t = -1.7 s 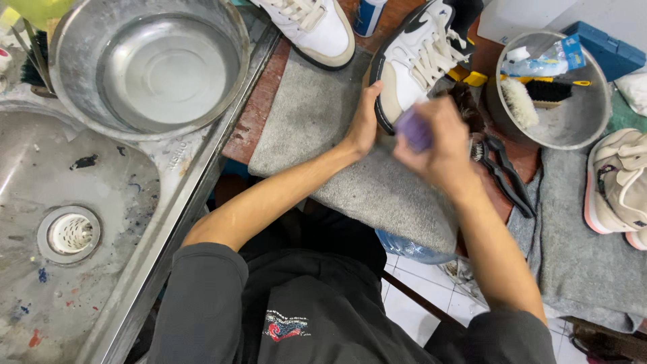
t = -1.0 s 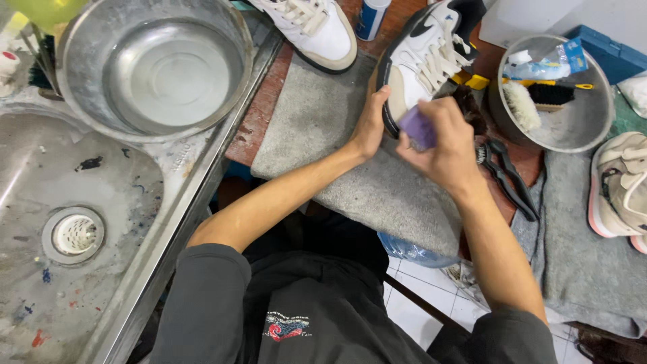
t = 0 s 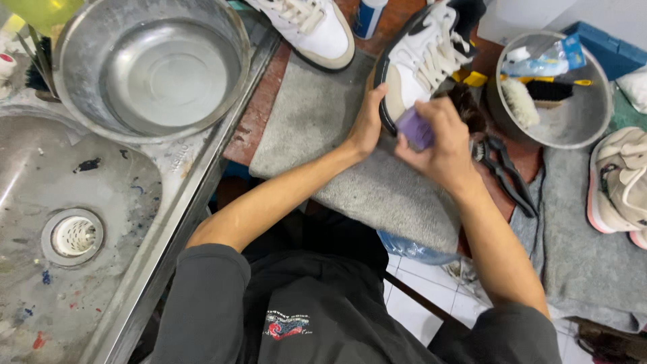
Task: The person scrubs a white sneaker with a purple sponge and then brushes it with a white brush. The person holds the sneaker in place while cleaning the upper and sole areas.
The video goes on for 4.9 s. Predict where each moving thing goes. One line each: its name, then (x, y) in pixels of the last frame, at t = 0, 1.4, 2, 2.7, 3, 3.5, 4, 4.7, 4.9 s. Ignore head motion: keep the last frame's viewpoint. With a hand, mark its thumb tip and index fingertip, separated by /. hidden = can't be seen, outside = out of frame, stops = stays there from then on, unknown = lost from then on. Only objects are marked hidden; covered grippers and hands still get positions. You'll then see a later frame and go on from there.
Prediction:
white sneaker with black swoosh: (422, 59) (416, 53) (416, 56) (404, 82) (410, 51) (407, 43) (412, 40) stops
purple sponge block: (414, 127) (422, 146) (422, 146) (422, 146) (422, 146) (422, 146) (422, 146) (443, 105) (432, 94)
wooden brush with dark bristles: (467, 105) (457, 106) (356, 180) (406, 52) (408, 145) (445, 89) (466, 104) (485, 129) (489, 135)
left hand: (387, 94)/(393, 78) (376, 78)/(400, 81) (373, 80)/(410, 87) (376, 80)/(404, 83) (359, 63)/(390, 74) (355, 69)/(385, 60) (354, 62)/(389, 55) (411, 112)/(365, 56) (409, 112)/(365, 58)
right hand: (404, 136)/(417, 108) (455, 136)/(475, 106) (350, 198)/(342, 171) (395, 64)/(394, 36) (395, 157)/(396, 127) (435, 96)/(451, 73) (455, 120)/(470, 100) (432, 116)/(451, 105) (423, 103)/(438, 93)

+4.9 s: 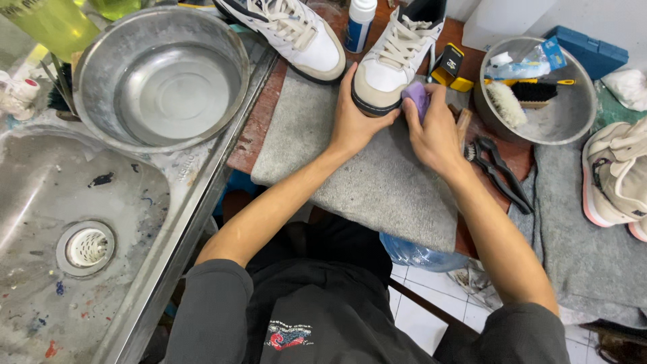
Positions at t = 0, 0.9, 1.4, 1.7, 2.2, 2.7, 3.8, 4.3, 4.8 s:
purple sponge block: (416, 98) (416, 91) (392, 108) (398, 106) (418, 92) (389, 110) (420, 94) (381, 119) (405, 104)
left hand: (397, 117)/(354, 69) (395, 118)/(352, 71) (390, 117)/(349, 73) (393, 117)/(350, 72) (394, 116)/(350, 71) (384, 119)/(349, 76) (393, 124)/(354, 76) (381, 115)/(350, 76) (391, 121)/(352, 77)
right hand: (409, 106)/(423, 98) (409, 97)/(424, 92) (383, 119)/(400, 102) (387, 116)/(401, 104) (408, 98)/(425, 90) (379, 123)/(394, 104) (411, 101)/(428, 89) (371, 131)/(388, 111) (395, 112)/(412, 101)

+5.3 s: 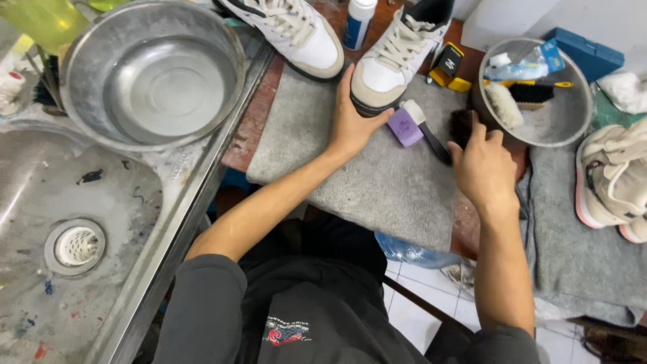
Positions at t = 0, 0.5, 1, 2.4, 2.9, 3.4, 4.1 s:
white sneaker with black swoosh: (398, 53) (397, 54) (405, 41) (394, 50) (395, 52) (402, 53) (390, 71)
wooden brush with dark bristles: (465, 125) (454, 106) (376, 70) (418, 74) (395, 102) (450, 133) hidden
left hand: (391, 116)/(352, 70) (390, 116)/(351, 70) (390, 120)/(350, 73) (388, 112)/(348, 70) (389, 112)/(349, 73) (393, 112)/(357, 62) (368, 141)/(340, 95)
right hand: (449, 148)/(477, 118) (456, 137)/(474, 100) (371, 110)/(366, 66) (417, 92)/(424, 59) (398, 121)/(392, 91) (435, 149)/(461, 124) (406, 163)/(430, 140)

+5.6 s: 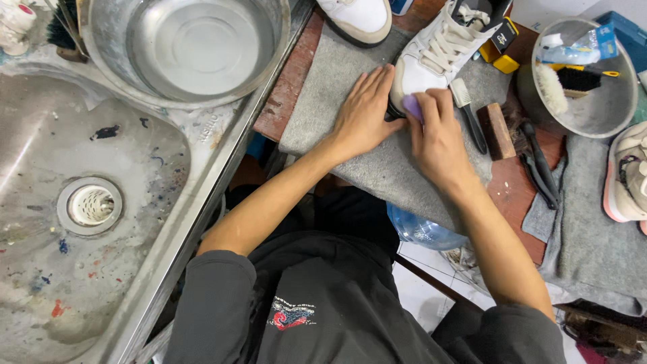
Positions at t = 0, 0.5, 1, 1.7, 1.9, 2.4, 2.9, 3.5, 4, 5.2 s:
white sneaker with black swoosh: (441, 53) (442, 52) (446, 49) (445, 48) (445, 49) (447, 53) (448, 49) (452, 49) (458, 58) (618, 78)
purple sponge block: (412, 106) (415, 123) (421, 115) (429, 122) (418, 105) (469, 150) stops
wooden brush with dark bristles: (496, 131) (496, 131) (496, 131) (496, 131) (496, 131) (494, 121) (518, 105) (400, 127) (398, 146) (405, 151)
left hand: (406, 128)/(392, 71) (410, 127)/(395, 71) (411, 127)/(396, 72) (412, 125)/(398, 71) (410, 127)/(397, 71) (422, 125)/(395, 71) (421, 125)/(395, 70) (399, 70)/(407, 40) (475, 62)/(492, 29) unknown
right hand: (409, 115)/(415, 100) (412, 134)/(417, 118) (416, 122)/(421, 108) (424, 127)/(429, 114) (419, 112)/(423, 99) (479, 137)/(505, 113) (517, 119)/(537, 96) (420, 135)/(414, 120) (399, 163)/(407, 134) (406, 170)/(417, 136)

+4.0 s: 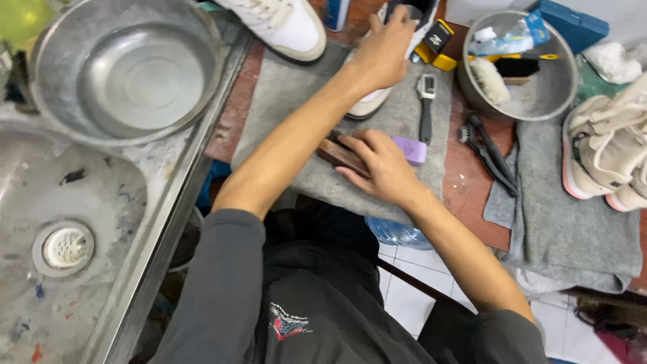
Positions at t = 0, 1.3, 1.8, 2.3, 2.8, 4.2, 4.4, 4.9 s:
white sneaker with black swoosh: (389, 63) (536, 58) stops
white sneaker with black swoosh: (278, 20) hidden hidden hidden (316, 95) (330, 93) (345, 88) (324, 109)
wooden brush with dark bristles: (342, 155) (354, 157) (373, 128) (447, 88) (350, 149) (426, 67) (458, 49) (428, 73)
right hand: (340, 172)/(342, 143) (351, 177)/(353, 143) (372, 140)/(381, 116) (476, 91)/(443, 93) (361, 167)/(365, 138) (424, 90)/(427, 64) (449, 68)/(466, 42) (424, 87)/(436, 59)

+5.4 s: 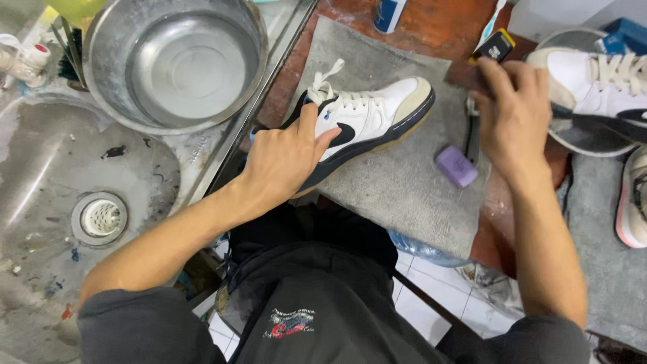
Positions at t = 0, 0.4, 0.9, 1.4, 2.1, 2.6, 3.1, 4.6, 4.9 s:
white sneaker with black swoosh: (349, 123) (351, 124) (348, 133) (345, 133) (343, 132) (340, 136) (335, 134) stops
wooden brush with dark bristles: (473, 76) (469, 77) (465, 116) (452, 115) (432, 113) (432, 113) hidden hidden hidden
white brush with gray handle: (472, 129) (472, 129) (472, 129) (472, 129) (475, 110) (444, 118) (426, 115) (412, 115) (407, 122)
left hand: (337, 141)/(305, 121) (342, 146)/(314, 125) (330, 150)/(310, 133) (331, 153)/(312, 136) (325, 149)/(302, 131) (333, 156)/(302, 136) (329, 149)/(299, 130) stops
right hand: (469, 101)/(476, 69) (468, 100)/(482, 68) (454, 144)/(477, 117) (407, 162)/(416, 123) (478, 141)/(489, 112) (438, 153)/(434, 95) (415, 128)/(417, 109) (396, 135)/(405, 118) (394, 145)/(400, 124)

